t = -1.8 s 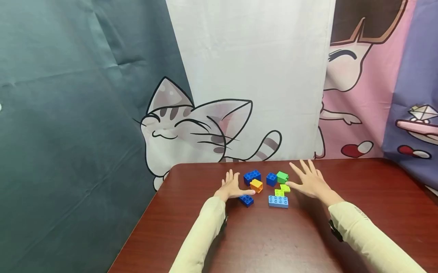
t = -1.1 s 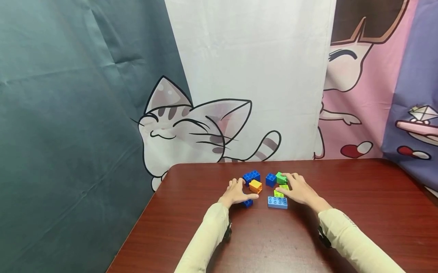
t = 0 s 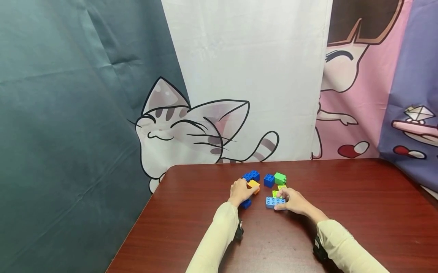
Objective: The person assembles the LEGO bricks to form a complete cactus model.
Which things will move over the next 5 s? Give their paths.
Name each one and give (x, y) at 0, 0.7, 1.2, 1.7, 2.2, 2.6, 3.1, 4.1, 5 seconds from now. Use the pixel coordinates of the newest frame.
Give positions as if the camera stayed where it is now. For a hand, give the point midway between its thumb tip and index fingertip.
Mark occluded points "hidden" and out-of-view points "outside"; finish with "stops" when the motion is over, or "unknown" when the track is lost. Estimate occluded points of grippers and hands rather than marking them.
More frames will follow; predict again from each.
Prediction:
orange square brick: (255, 187) (256, 192) (257, 195) (259, 196) (259, 197) (259, 198) stops
long light blue brick: (275, 202) (274, 199) (274, 196) (272, 189) (269, 189) (267, 190) (264, 190) stops
left hand: (253, 188) (256, 194) (258, 198) stops
right hand: (277, 205) (273, 200) (275, 197) (271, 188) (266, 189) (264, 189) (260, 190) stops

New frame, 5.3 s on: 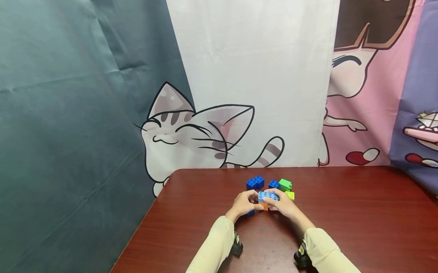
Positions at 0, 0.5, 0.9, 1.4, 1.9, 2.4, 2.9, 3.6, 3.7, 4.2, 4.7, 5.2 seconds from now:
lime green square brick: hidden (281, 200) (281, 199) (281, 201) (282, 201) (282, 200) (283, 201) (289, 190) (289, 187) (281, 185) (271, 188) (268, 190)
long dark blue brick: (250, 213) (250, 213) (250, 213) (245, 206) (241, 200) stops
right hand: (265, 197) (278, 192) (283, 195) (281, 197) (282, 200) (280, 202) (283, 203) (290, 192) (289, 187) (281, 185) (271, 188) (267, 190)

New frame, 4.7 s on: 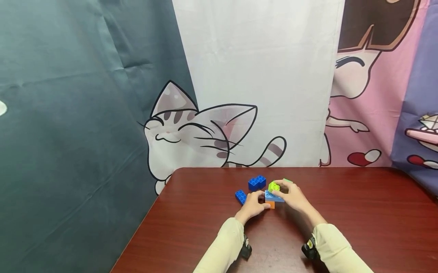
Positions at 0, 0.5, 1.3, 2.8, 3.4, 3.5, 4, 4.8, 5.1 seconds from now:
left hand: (270, 201) (269, 202) (269, 201) (270, 201) (270, 200) (269, 201) (270, 204) (267, 201) (254, 193)
right hand: (273, 188) (269, 189) (267, 191) (269, 191) (269, 191) (269, 192) (272, 198) stops

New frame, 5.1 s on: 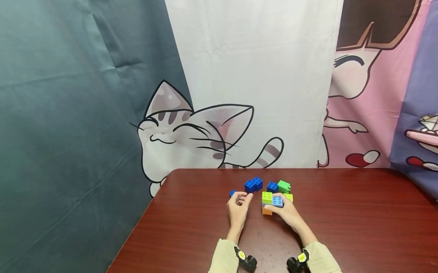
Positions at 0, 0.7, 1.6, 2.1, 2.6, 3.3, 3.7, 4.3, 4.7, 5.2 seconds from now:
long dark blue brick: (233, 194) (233, 194) (235, 199) (238, 197) (243, 195) (249, 189) (255, 191) (257, 192) (260, 192) (261, 192)
left hand: (250, 196) (237, 195) (236, 199) (240, 198) (245, 195) (252, 188) (257, 190) (259, 190) (261, 189) (263, 189)

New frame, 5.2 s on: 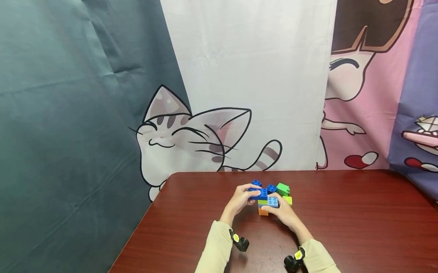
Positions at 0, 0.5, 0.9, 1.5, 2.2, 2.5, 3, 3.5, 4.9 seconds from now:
left hand: (261, 191) (261, 191) (261, 192) (263, 192) (263, 192) (262, 191) (263, 192) (262, 191) (243, 189)

